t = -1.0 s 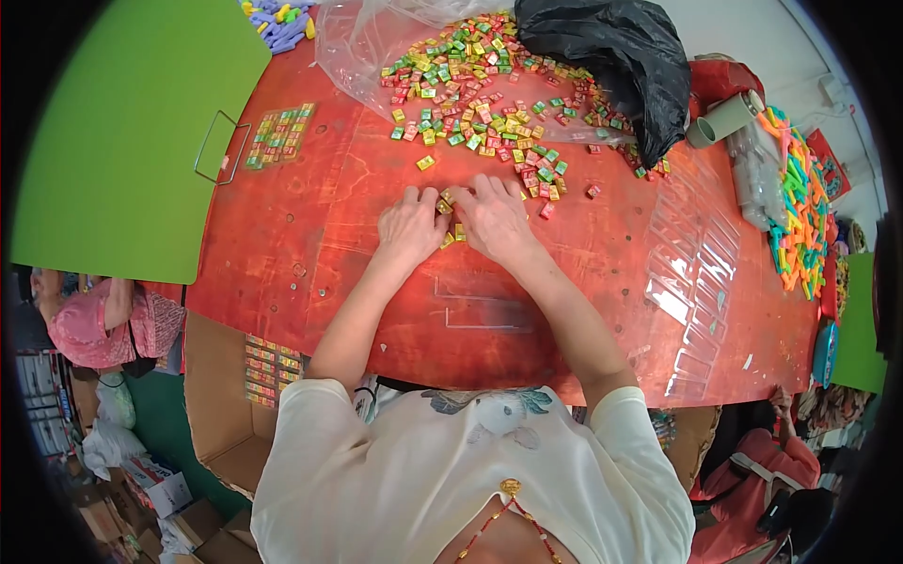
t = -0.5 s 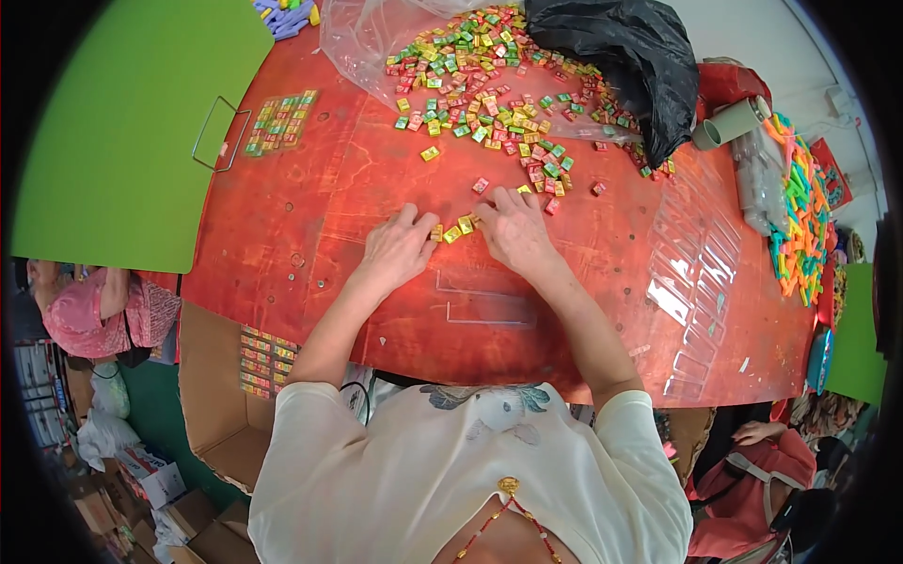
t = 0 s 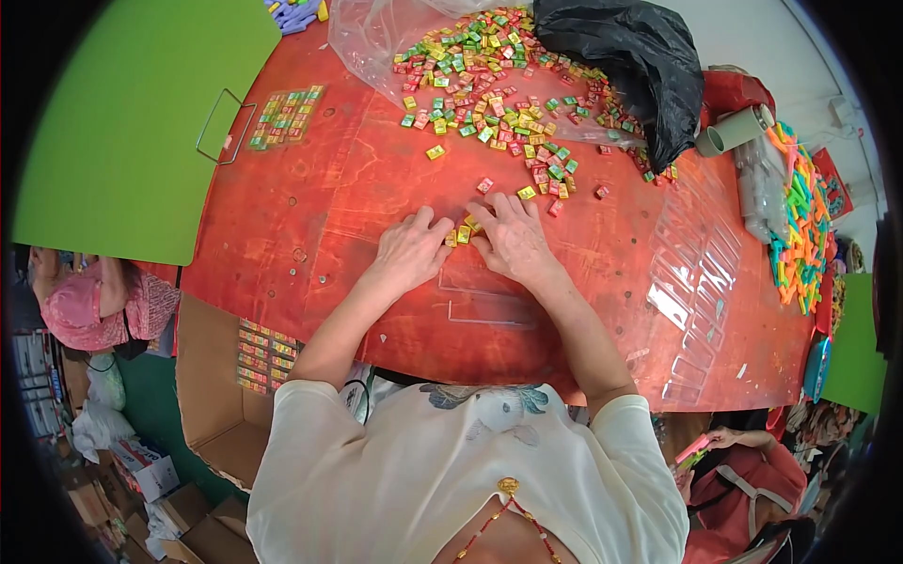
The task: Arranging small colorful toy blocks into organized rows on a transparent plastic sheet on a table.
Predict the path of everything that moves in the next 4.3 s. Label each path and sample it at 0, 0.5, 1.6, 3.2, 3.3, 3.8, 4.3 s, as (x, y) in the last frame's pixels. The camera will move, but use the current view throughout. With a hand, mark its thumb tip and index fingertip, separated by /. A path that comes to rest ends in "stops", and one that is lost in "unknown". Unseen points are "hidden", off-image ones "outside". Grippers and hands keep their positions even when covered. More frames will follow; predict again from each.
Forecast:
red toy block: (484, 185) (484, 185) (484, 185) (484, 185) (483, 188) (485, 214) (485, 214)
yellow toy block: hidden hidden hidden (506, 245) (506, 245) (506, 245) (503, 221)
yellow toy block: (471, 221) (466, 216) (473, 225) (495, 196) stops
yellow toy block: (463, 234) (462, 232) (460, 230) (488, 223) (481, 224) (474, 218) (474, 218)
yellow toy block: (451, 238) (451, 238) hidden hidden hidden (459, 222) (462, 221)
left hand: (445, 247)/(444, 227) (451, 247)/(449, 223) (456, 243)/(446, 230) (481, 237)/(479, 217) (475, 235)/(472, 214) (466, 230)/(459, 196) (432, 261)/(424, 220)
right hand: (480, 239)/(474, 213) (487, 232)/(476, 211) (485, 236)/(486, 213) (508, 205)/(512, 190) (486, 194)/(490, 180) (514, 230)/(509, 210) (511, 224)/(509, 214)

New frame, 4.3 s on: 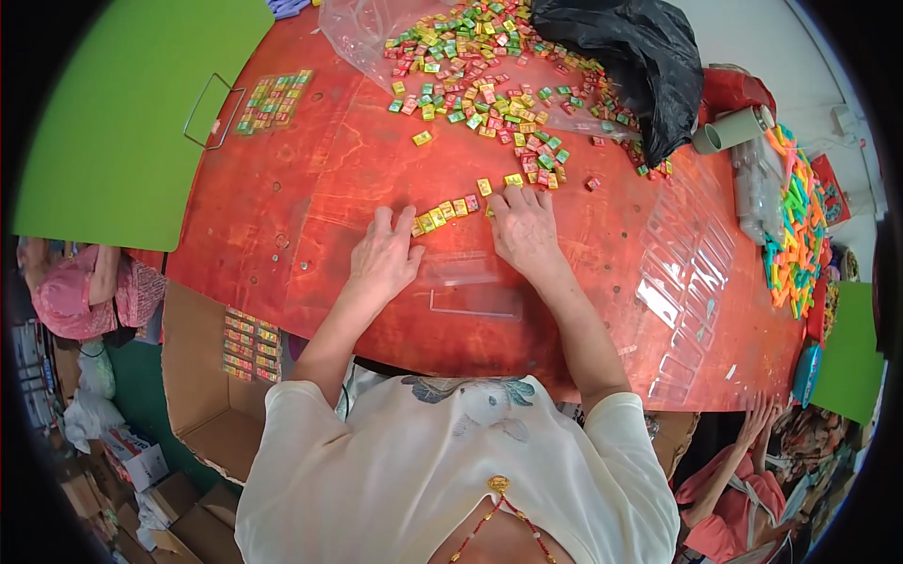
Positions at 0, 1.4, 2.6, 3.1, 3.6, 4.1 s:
clear plastic tray: (460, 266) (460, 268) (460, 271) (447, 239) (343, 131) (284, 90)
red toy block: (471, 203) (481, 266) (478, 269) hidden hidden hidden
yellow toy block: (490, 211) (495, 264) (489, 268) hidden hidden hidden
yellow toy block: (460, 207) (468, 267) (466, 270) hidden hidden hidden
yellow toy block: (447, 210) (455, 267) (453, 271) hidden hidden hidden
yellow toy block: (436, 217) (441, 268) (441, 271) hidden hidden hidden
yellow toy block: (426, 223) hidden (431, 274) hidden hidden hidden
yellow toy block: (416, 228) (418, 263) hidden hidden hidden hidden
left hand: (416, 251)/(408, 208) (437, 280)/(442, 244) (446, 288)/(434, 233) (435, 269)/(439, 233) (337, 147)/(336, 125) (278, 99)/(268, 94)
right hand: (498, 215)/(496, 204) (492, 272)/(491, 242) (498, 270)/(500, 258) (462, 249)/(459, 235) (487, 244)/(484, 230) (483, 254)/(479, 242)

